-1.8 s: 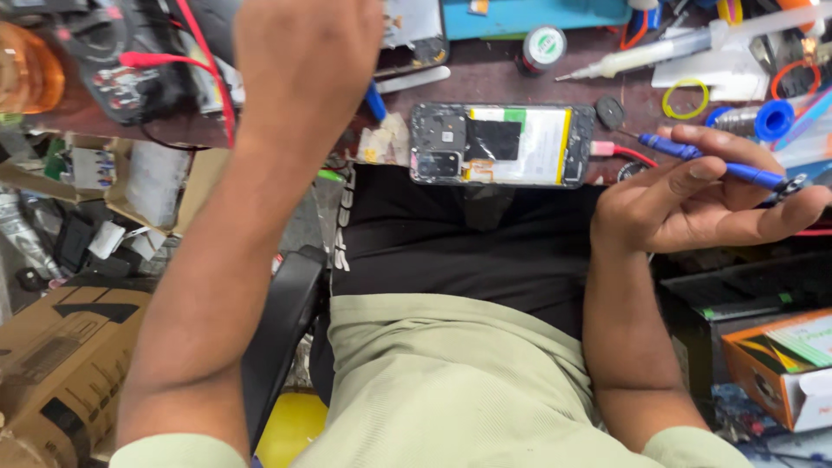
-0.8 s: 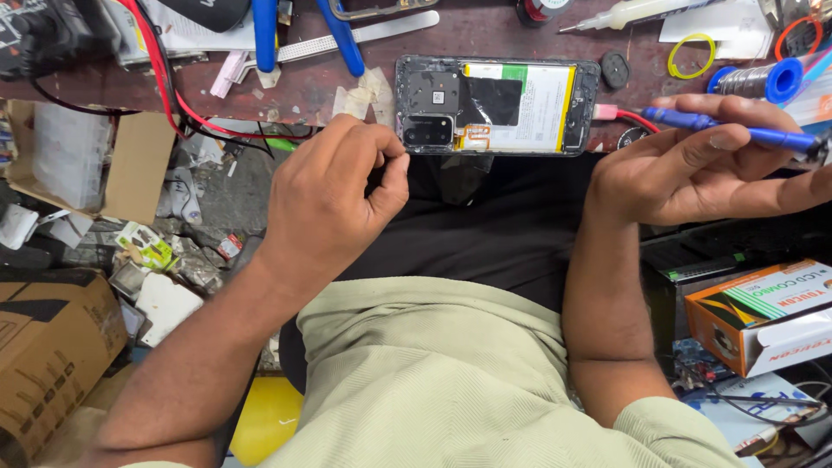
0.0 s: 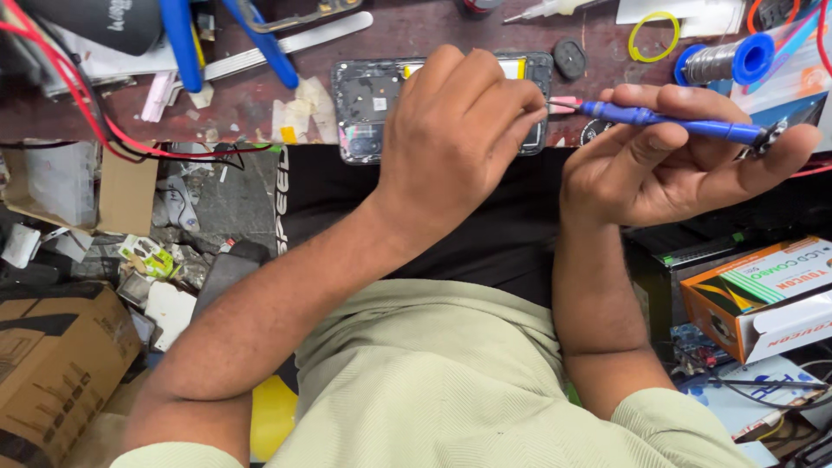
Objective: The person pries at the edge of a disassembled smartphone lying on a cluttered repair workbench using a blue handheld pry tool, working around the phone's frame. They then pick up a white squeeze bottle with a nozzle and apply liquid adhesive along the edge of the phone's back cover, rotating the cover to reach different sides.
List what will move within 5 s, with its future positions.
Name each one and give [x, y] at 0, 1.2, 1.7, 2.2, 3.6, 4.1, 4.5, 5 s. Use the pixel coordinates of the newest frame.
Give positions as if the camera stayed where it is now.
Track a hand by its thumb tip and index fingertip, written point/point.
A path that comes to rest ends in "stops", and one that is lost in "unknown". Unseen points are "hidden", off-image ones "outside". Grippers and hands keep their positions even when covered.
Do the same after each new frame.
blue precision screwdriver: [670, 122] [645, 109] [632, 107] [623, 95] [634, 101] [619, 111] [629, 100] [620, 102]
left hand: [542, 115]/[527, 105] [508, 122]/[540, 100] [514, 117]/[540, 95] [510, 119]/[538, 96] [505, 118]/[531, 94] [507, 117]/[531, 95] [505, 123]/[528, 99] [502, 117]/[523, 102]
right hand: [668, 131]/[823, 134] [619, 113]/[724, 107] [604, 97]/[673, 109] [588, 92]/[654, 85] [617, 106]/[714, 97] [583, 104]/[675, 96] [616, 103]/[690, 69] [606, 105]/[663, 82]

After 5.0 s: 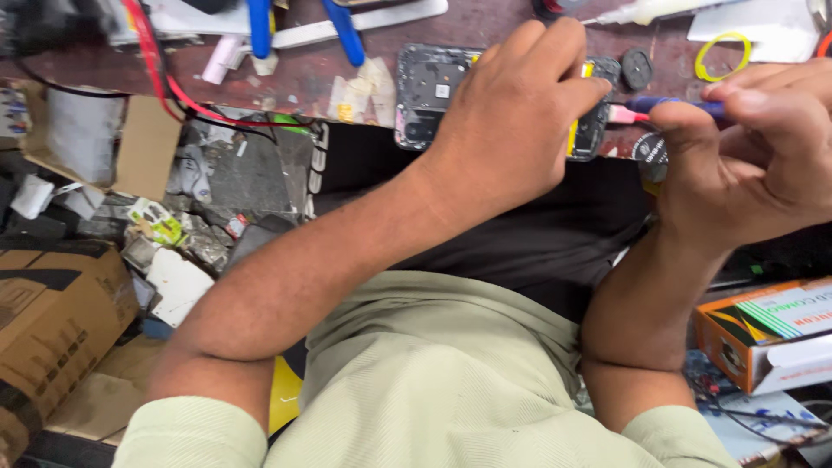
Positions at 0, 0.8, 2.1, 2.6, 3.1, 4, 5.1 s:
blue precision screwdriver: [695, 110] [746, 135] [764, 124] [763, 119] [760, 119] [761, 131] [737, 141]
left hand: [565, 115]/[590, 102] outside unknown
right hand: [680, 112]/[747, 94] [772, 142]/[804, 134] [792, 141]/outside [794, 140]/outside [789, 140]/outside [786, 152]/outside [760, 177]/outside

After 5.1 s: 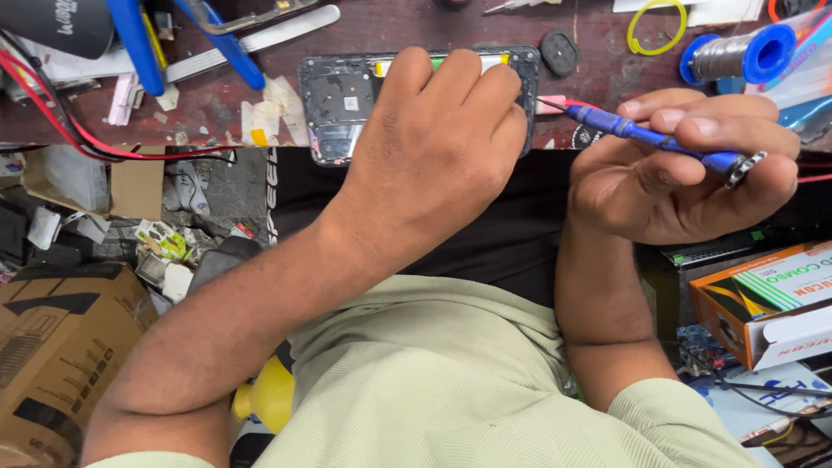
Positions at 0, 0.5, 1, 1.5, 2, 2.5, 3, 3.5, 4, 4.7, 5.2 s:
blue precision screwdriver: [650, 135] [660, 145] [660, 151] [639, 157] [613, 154] [601, 155] [589, 156] [569, 143] [563, 131] [564, 126] [533, 139]
left hand: [492, 136]/[482, 144] [511, 150]/[500, 149] [506, 135]/[510, 132] [504, 138]/[501, 137] [487, 142]/[487, 136] [471, 153]/[471, 147] [471, 158]/[462, 156] [467, 156]/[460, 162] [446, 165]/[454, 153] [433, 189]/[433, 150] [437, 195]/[429, 153]
right hand: [677, 174]/[801, 159] [683, 185]/[803, 171] [676, 191]/[794, 177] [656, 197]/[766, 175] [632, 189]/[731, 172] [624, 192]/[719, 176] [597, 182]/[648, 160] [534, 139]/[595, 142] [532, 140]/[589, 120] [568, 121]/[636, 94] [546, 131]/[595, 120]

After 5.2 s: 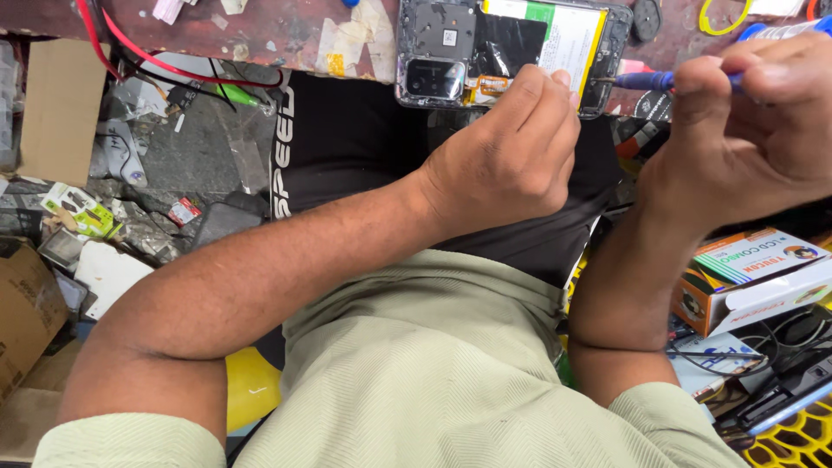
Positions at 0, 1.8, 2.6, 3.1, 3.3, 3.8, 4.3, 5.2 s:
blue precision screwdriver: [676, 82] [780, 79] [636, 95] [645, 96] [646, 100] [643, 101] [636, 44] [595, 25]
left hand: [540, 142]/[545, 96] outside [463, 13]/[454, 6] [481, 5]/outside outside [482, 10]/outside [465, 15]/outside [446, 1]/outside
right hand: [702, 71]/[750, 63] [786, 88]/outside [612, 90]/[744, 160] [617, 103]/[767, 160] [614, 102]/[760, 157] [619, 108]/[762, 159] [609, 46]/[798, 53] [567, 29]/[733, 22]

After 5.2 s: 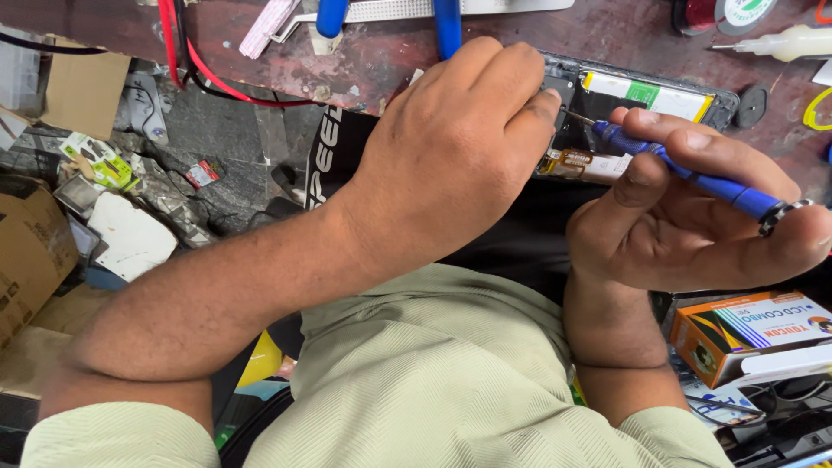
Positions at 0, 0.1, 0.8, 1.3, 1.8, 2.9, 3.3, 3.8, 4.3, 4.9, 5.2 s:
blue precision screwdriver: [686, 166] [686, 165] [677, 159] [673, 147] [675, 132] outside outside [774, 299] [659, 155] [652, 149] [648, 150]
left hand: [540, 124]/[529, 108] [530, 120]/[532, 104] [538, 116]/[519, 114] [531, 118]/[507, 121] [490, 187]/[465, 197] [468, 205]/[457, 185] [492, 227]/[471, 209] [497, 242]/[515, 187] [482, 172]/[501, 136] [487, 165]/[504, 127] [484, 162]/[498, 132]
right hand: [653, 154]/outside [653, 154]/outside [642, 142]/[783, 198] [671, 148]/[768, 153] [696, 148]/[769, 137] outside outside [767, 288]/outside [661, 159]/[813, 151] [661, 166]/[789, 162] [656, 173]/[768, 166]

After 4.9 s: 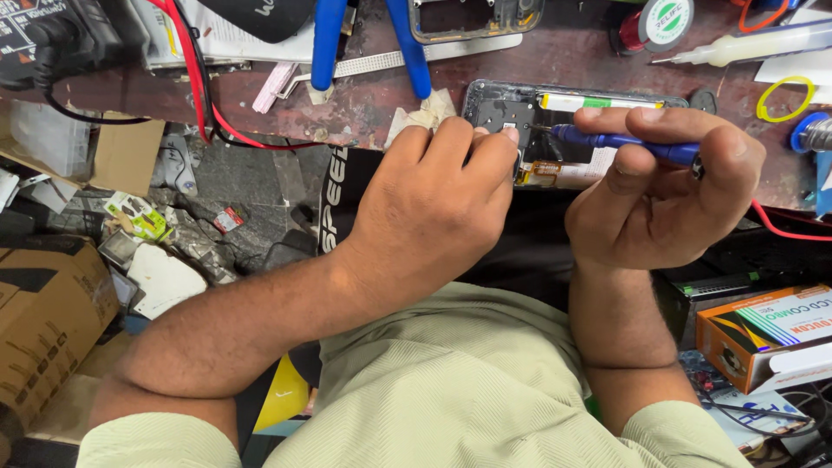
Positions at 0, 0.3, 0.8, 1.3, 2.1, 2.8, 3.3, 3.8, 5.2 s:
blue precision screwdriver: [624, 144] [621, 146] [621, 136] [589, 155] [687, 276] [588, 396] [582, 367] [597, 342] [682, 201]
left hand: [486, 175]/[497, 140] [483, 172]/[492, 145] [485, 165]/[462, 176] [493, 225]/[483, 204] [513, 284]/[490, 290] [541, 338]/[512, 341] [539, 319]/[511, 323] [547, 309]/[511, 304] [444, 4]/outside
right hand: [637, 158]/[738, 141] [633, 165]/[722, 147] [610, 127]/[674, 122] [548, 146]/[595, 165] [705, 295]/[716, 241] [617, 204]/[656, 176] [579, 192]/[624, 144] [587, 229]/[623, 186] [673, 221]/[735, 211]

